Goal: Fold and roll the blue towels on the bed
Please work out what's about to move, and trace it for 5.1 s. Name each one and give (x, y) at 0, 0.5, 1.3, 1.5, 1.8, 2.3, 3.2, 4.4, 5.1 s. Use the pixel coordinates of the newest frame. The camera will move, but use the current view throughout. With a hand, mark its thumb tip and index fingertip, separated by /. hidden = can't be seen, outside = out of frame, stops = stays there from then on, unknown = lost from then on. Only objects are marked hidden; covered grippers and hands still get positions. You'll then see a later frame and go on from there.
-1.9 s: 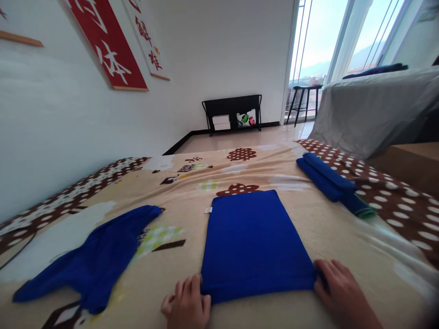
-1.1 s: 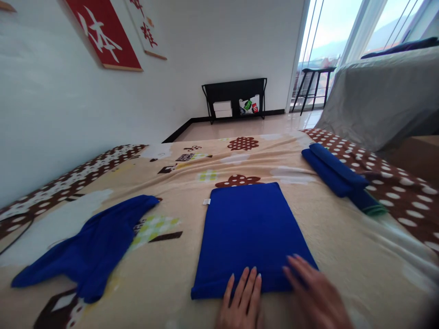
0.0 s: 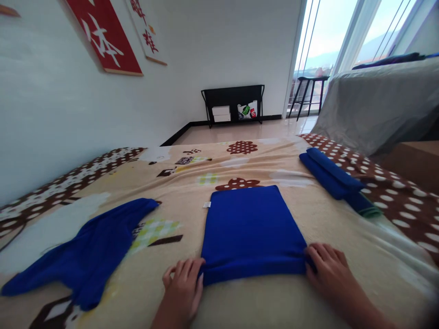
left hand: (202, 275)/(210, 264) (225, 287)/(233, 269) (230, 262)/(232, 240) (237, 260)/(241, 239) (204, 267)/(211, 248) (203, 267)/(215, 262) (230, 268)/(236, 246) (205, 265)/(215, 258) (223, 268)/(230, 247)
right hand: (308, 262)/(301, 256) (290, 280)/(279, 257) (278, 261)/(273, 236) (267, 262)/(260, 238) (308, 261)/(297, 241) (309, 254)/(302, 255) (273, 265)/(268, 241) (301, 252)/(297, 254) (278, 259)/(271, 243)

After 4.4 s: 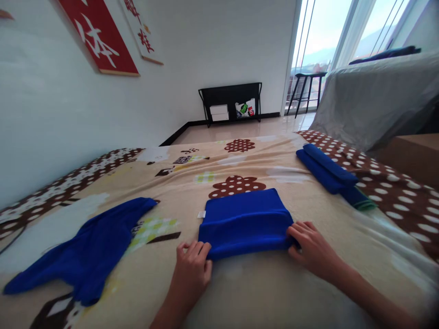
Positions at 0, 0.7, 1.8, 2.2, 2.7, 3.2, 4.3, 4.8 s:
blue towel: (246, 224) (244, 233) (244, 237) (243, 238) (245, 234) (244, 239) (243, 237) (247, 239)
left hand: (202, 260)/(212, 254) (220, 263)/(226, 242) (206, 206)/(206, 210) (220, 211)/(222, 198) (198, 235)/(208, 218) (198, 269)/(212, 255) (217, 237)/(216, 221) (221, 246)/(220, 226)
right hand: (296, 245)/(291, 247) (273, 253)/(267, 237) (276, 194)/(274, 196) (256, 209)/(252, 196) (288, 225)/(279, 210) (295, 249)/(285, 249) (262, 229)/(261, 213) (273, 229)/(269, 212)

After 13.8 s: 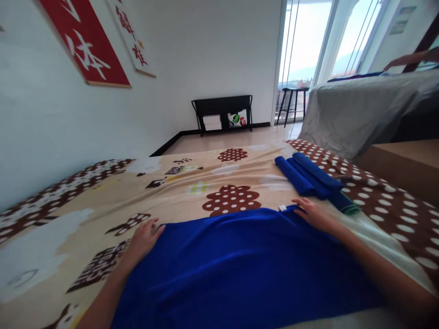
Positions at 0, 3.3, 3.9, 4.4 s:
blue towel: (237, 270) (220, 252) (221, 249) (221, 252)
right hand: (298, 210)/(294, 205) (266, 230)/(260, 215) (278, 197)/(276, 188) (229, 212)/(228, 200)

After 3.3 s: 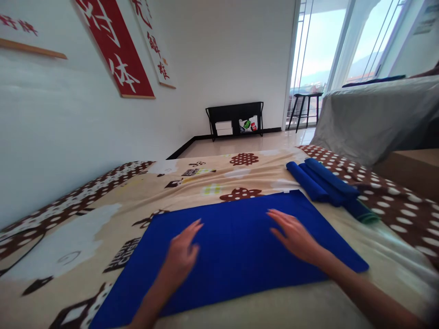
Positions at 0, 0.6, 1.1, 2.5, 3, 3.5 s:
right hand: (277, 231)/(272, 216) (289, 201)/(287, 193) (242, 212)/(240, 202) (335, 265)/(326, 240) (244, 262)/(237, 243) (354, 261)/(339, 236)

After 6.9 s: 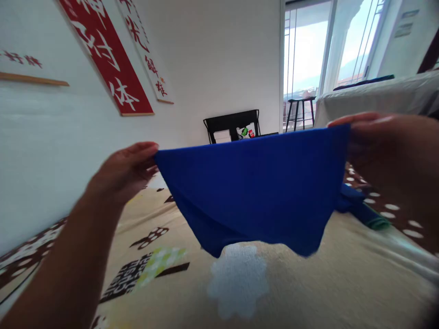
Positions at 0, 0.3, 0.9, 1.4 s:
blue towel: (254, 192) (237, 218) (245, 209) (259, 265)
left hand: (158, 149)/(155, 146) (167, 163)/(164, 161) (176, 239)/(170, 228) unknown
right hand: (357, 117)/(337, 124) (292, 139)/(291, 137) (316, 210)/(311, 198) (338, 308)/(327, 288)

